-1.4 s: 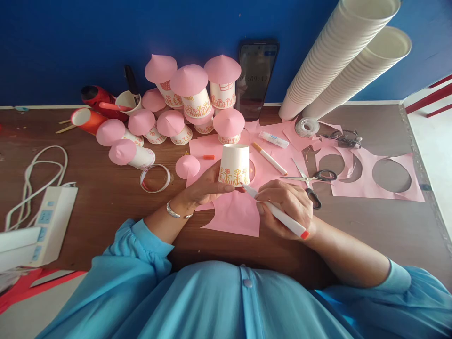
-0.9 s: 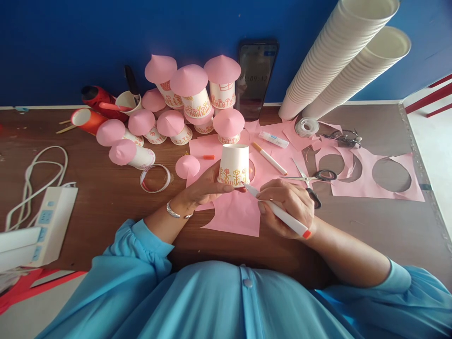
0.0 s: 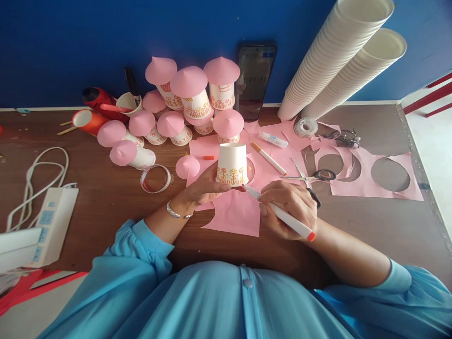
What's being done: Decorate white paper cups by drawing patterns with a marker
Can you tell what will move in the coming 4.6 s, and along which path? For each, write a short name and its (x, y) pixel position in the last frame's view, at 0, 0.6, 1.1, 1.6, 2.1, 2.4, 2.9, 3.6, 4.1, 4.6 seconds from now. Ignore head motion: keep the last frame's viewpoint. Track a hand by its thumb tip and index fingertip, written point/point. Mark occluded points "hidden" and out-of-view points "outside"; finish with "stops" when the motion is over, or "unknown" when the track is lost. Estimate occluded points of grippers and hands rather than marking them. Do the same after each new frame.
white paper cup with drawn flowers: (232, 165) (233, 160) (231, 162) (233, 163) (235, 164) (240, 168) (239, 168) (223, 162) (229, 163) (228, 162)
white marker with red end: (282, 215) (282, 214) (280, 213) (281, 182) (275, 167) (270, 167) (271, 167) (273, 163) (268, 163) (268, 163)
left hand: (233, 187)/(241, 166) (230, 185)/(240, 161) (230, 183)/(237, 168) (235, 188)/(241, 164) (240, 189)/(238, 158) (245, 196)/(242, 159) (243, 191)/(242, 160) (244, 183)/(219, 146) (245, 182)/(229, 154) (245, 183)/(227, 152)
right hand: (263, 201)/(261, 203) (263, 203)/(260, 201) (263, 203)/(260, 200) (262, 193)/(264, 175) (244, 188)/(263, 160) (246, 183)/(257, 160) (246, 184)/(260, 160) (254, 171)/(261, 152) (252, 171)/(256, 150) (253, 170)/(256, 152)

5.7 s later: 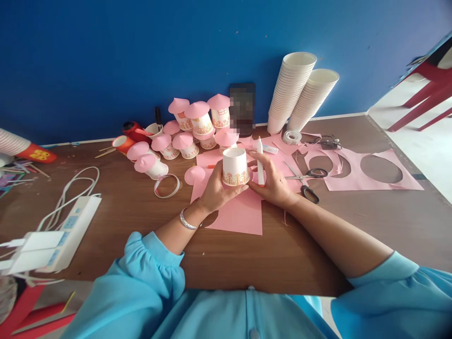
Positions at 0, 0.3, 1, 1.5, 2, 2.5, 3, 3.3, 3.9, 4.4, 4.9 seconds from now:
white paper cup with drawn flowers: (234, 167) (232, 166) (240, 171) (243, 170) (244, 171) (245, 171) (242, 170) (240, 170) (234, 167) stops
white marker with red end: (261, 161) (261, 162) (263, 162) (266, 160) (267, 160) (268, 158) (269, 158) (269, 158) (277, 187) (256, 184) (259, 182)
left hand: (249, 186)/(239, 162) (247, 182)/(229, 165) (253, 189)/(238, 163) (252, 190)/(239, 163) (254, 193)/(239, 164) (251, 191)/(242, 164) unknown
right hand: (245, 180)/(249, 154) (248, 177)/(248, 156) (245, 185)/(254, 150) (254, 174)/(257, 150) (254, 174)/(258, 150) (256, 171)/(259, 149) (258, 169)/(258, 150) (255, 172)/(260, 149) (263, 182)/(254, 173) (247, 180)/(240, 175) (249, 178)/(244, 174)

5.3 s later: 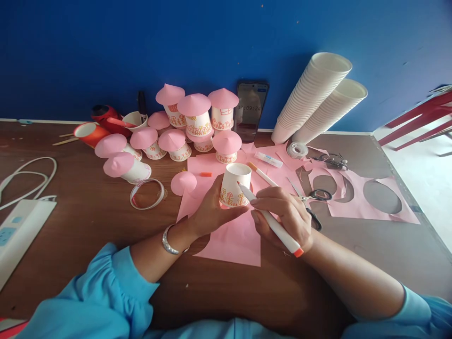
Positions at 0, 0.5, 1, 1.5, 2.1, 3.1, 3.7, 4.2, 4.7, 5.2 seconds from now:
white marker with red end: (270, 219) (267, 215) (271, 213) (275, 205) (277, 202) (276, 209) (261, 227) (258, 223) (255, 224) (254, 226)
left hand: (249, 209)/(240, 184) (249, 209)/(237, 183) (247, 206)/(237, 181) (244, 204)/(235, 179) (240, 205)/(234, 179) (236, 202)/(234, 182) (245, 208)/(233, 184) (245, 212)/(233, 186) (244, 207)/(233, 185) (244, 206)/(232, 183)
right hand: (256, 208)/(253, 207) (253, 203)/(250, 203) (258, 201)/(254, 200) (262, 195)/(259, 195) (264, 192)/(261, 193) (262, 197)/(260, 200) (246, 214)/(244, 212) (243, 210)/(241, 207) (243, 213)/(240, 211) (243, 214)/(238, 212)

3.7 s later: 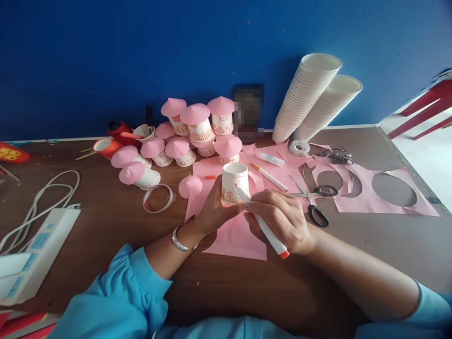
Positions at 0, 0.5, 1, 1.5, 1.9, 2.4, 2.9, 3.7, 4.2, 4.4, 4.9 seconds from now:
white marker with red end: (262, 222) (259, 219) (257, 220) (256, 222) (260, 220) (263, 213) (266, 211) (281, 201) stops
left hand: (248, 206)/(236, 184) (249, 211)/(236, 186) (247, 206)/(236, 185) (248, 205)/(235, 184) (242, 203)/(233, 183) (239, 200)/(234, 180) (239, 200)/(238, 183) (237, 203)/(241, 193) (236, 205)/(242, 192) stops
right hand: (248, 211)/(245, 209) (245, 208)/(243, 205) (246, 210)/(241, 209) (246, 212)/(240, 209) (248, 209)/(244, 206) (254, 204)/(247, 201) (255, 203)/(249, 199) (264, 193)/(264, 195) (264, 195)/(263, 198) stops

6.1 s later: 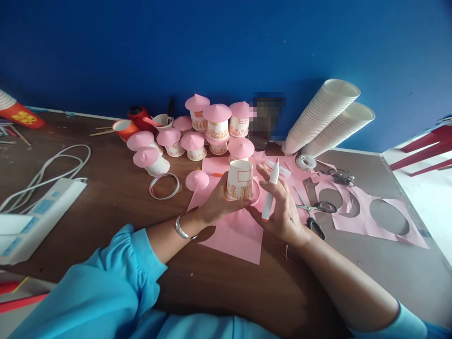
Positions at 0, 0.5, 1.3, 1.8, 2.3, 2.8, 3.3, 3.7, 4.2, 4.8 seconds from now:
white marker with red end: (271, 189) (283, 182) (283, 184) (277, 193) (283, 190) (287, 190) (278, 216) stops
left hand: (252, 202)/(246, 182) (248, 206)/(253, 176) (252, 209)/(247, 179) (259, 207)/(242, 175) (253, 202)/(245, 176) (252, 198)/(236, 171) (250, 196)/(236, 174) (253, 199)/(239, 178) stops
right hand: (250, 203)/(258, 182) (257, 200)/(271, 179) (254, 203)/(273, 180) (251, 202)/(261, 192) (257, 198)/(271, 188) (265, 196)/(271, 184) (267, 217)/(265, 197) (268, 210)/(262, 206) stops

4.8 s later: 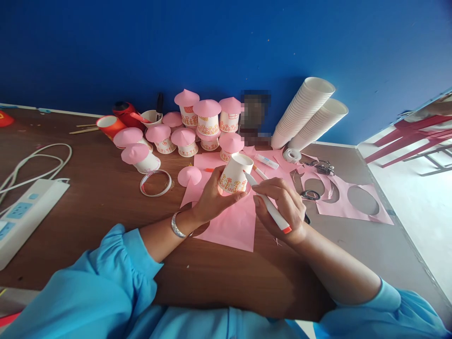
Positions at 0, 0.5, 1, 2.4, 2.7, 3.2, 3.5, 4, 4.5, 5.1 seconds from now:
left hand: (246, 193)/(233, 172) (246, 193)/(233, 172) (246, 192)/(234, 173) (247, 196)/(239, 178) (245, 197)/(239, 179) (241, 194)/(240, 176) (241, 192)/(241, 175) (240, 191)/(244, 180) stops
right hand: (258, 195)/(253, 190) (258, 194)/(252, 189) (256, 195)/(251, 193) (258, 198)/(254, 193) (258, 198)/(255, 193) (262, 193)/(260, 189) stops

